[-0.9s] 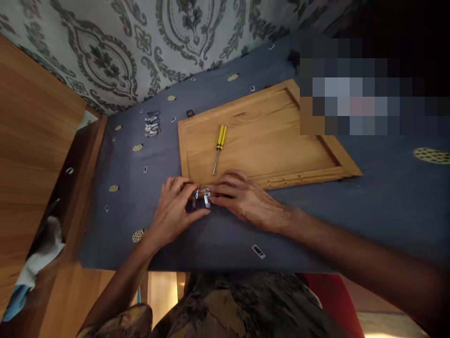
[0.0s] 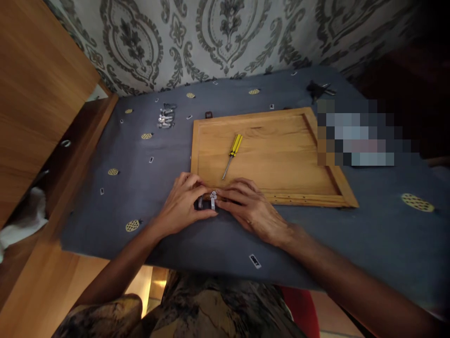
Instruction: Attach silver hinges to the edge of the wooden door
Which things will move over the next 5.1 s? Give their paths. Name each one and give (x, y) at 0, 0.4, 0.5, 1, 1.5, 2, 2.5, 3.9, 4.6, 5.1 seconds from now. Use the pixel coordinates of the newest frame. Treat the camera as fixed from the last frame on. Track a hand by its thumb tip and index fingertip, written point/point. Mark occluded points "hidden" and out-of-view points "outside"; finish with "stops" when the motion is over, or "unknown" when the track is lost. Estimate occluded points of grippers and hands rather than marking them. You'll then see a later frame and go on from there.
right hand: (222, 207)/(214, 205) (225, 203)/(212, 200) (218, 203)/(212, 194) (209, 198)/(212, 199) (210, 195)/(212, 197) (210, 195)/(212, 200) (210, 194)/(212, 200) (224, 220)/(214, 214) (222, 223)/(211, 217) (243, 194)/(230, 186)

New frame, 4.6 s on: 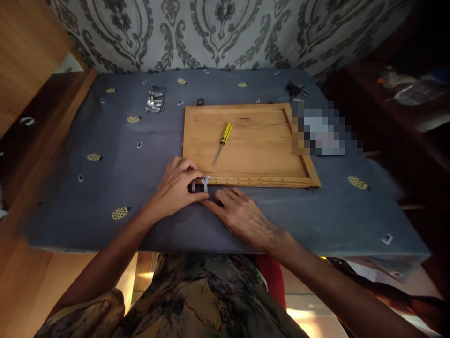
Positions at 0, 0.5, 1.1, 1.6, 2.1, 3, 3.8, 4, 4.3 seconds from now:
yellow and black screwdriver: (223, 142) (223, 142) (229, 141) (251, 204) (248, 209) (258, 201) stops
small screw: hidden (215, 201) (215, 201) (215, 201) (215, 201) (215, 212) (212, 181) (209, 180) (207, 178)
right hand: (215, 205)/(204, 201) (235, 177)/(223, 170) (234, 141)/(228, 143) (256, 209)/(249, 204) (255, 210)/(243, 204) (225, 215)/(220, 219) (211, 181)/(208, 181) (211, 181)/(205, 181) (211, 182)/(203, 182)

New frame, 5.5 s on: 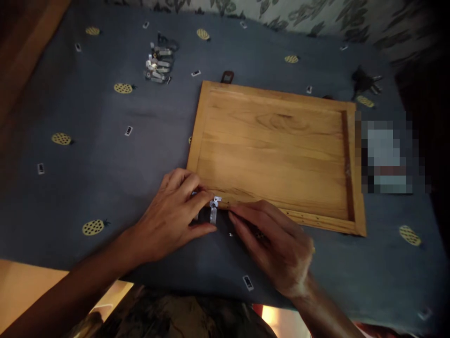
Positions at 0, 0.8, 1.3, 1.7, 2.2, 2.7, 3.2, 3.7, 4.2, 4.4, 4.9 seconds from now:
yellow and black screwdriver: (279, 245) (279, 245) (279, 245) (279, 245) (279, 245) (280, 243) (275, 238) outside (329, 220) (323, 225) (290, 220)
small screw: (229, 211) (219, 206) (218, 206) (219, 206) (220, 206) hidden hidden hidden hidden hidden hidden
right hand: (233, 216)/(224, 211) (230, 216)/(213, 213) (232, 216)/(216, 213) (232, 217)/(216, 210) (231, 216)/(217, 215) (301, 252)/(291, 232) (316, 267)/(298, 249) unknown

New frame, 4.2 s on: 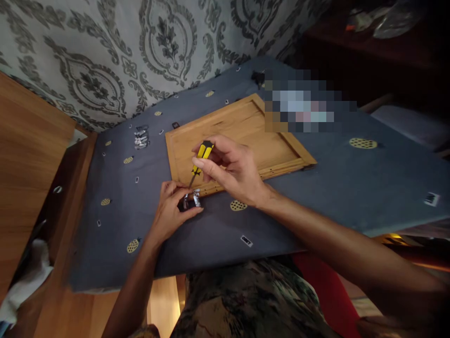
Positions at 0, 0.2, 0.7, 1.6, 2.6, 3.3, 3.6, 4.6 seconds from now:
yellow and black screwdriver: (199, 164) (202, 167) (197, 173) (194, 178) (176, 176) (180, 177) (181, 177) (185, 173)
right hand: (188, 160)/(196, 159) (191, 162)/(206, 166) (186, 173)/(201, 175) (182, 180)/(196, 181) (166, 178)/(165, 172) (170, 182)/(179, 176) (169, 183)/(183, 174) (172, 175)/(187, 171)

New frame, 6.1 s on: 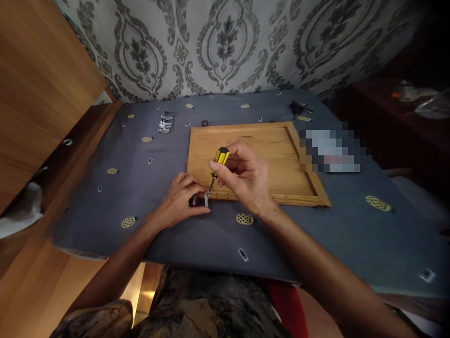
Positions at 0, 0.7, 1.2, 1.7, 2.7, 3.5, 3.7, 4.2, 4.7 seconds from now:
yellow and black screwdriver: (217, 168) (212, 172) (212, 173) (217, 168) (214, 171) (216, 174) (214, 171) (226, 166) (221, 168)
right hand: (206, 164)/(222, 164) (201, 172)/(209, 166) (200, 176)/(209, 165) (206, 166)/(220, 165) (204, 168)/(220, 170) (203, 177)/(214, 172) (206, 174)/(206, 174) (210, 164)/(230, 165) (207, 166)/(226, 166)

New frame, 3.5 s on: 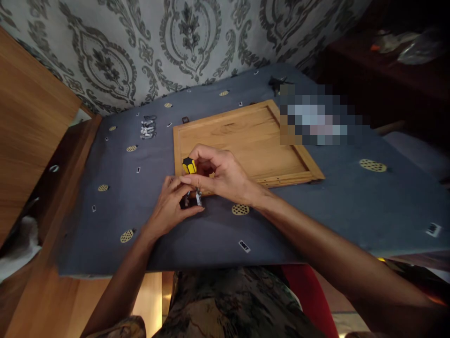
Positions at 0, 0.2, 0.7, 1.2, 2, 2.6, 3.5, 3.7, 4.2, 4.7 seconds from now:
yellow and black screwdriver: (192, 174) (189, 172) (199, 164) (196, 167) (194, 174) (200, 166) (194, 172) (192, 173) (191, 173) (198, 166)
right hand: (178, 180)/(192, 172) (180, 177)/(184, 176) (181, 166)/(205, 162) (180, 168)/(203, 164) (178, 181)/(197, 171) (182, 165)/(206, 168) (180, 177)/(195, 171) (183, 181)/(194, 179) (182, 182)/(186, 176) (183, 167)/(208, 166)

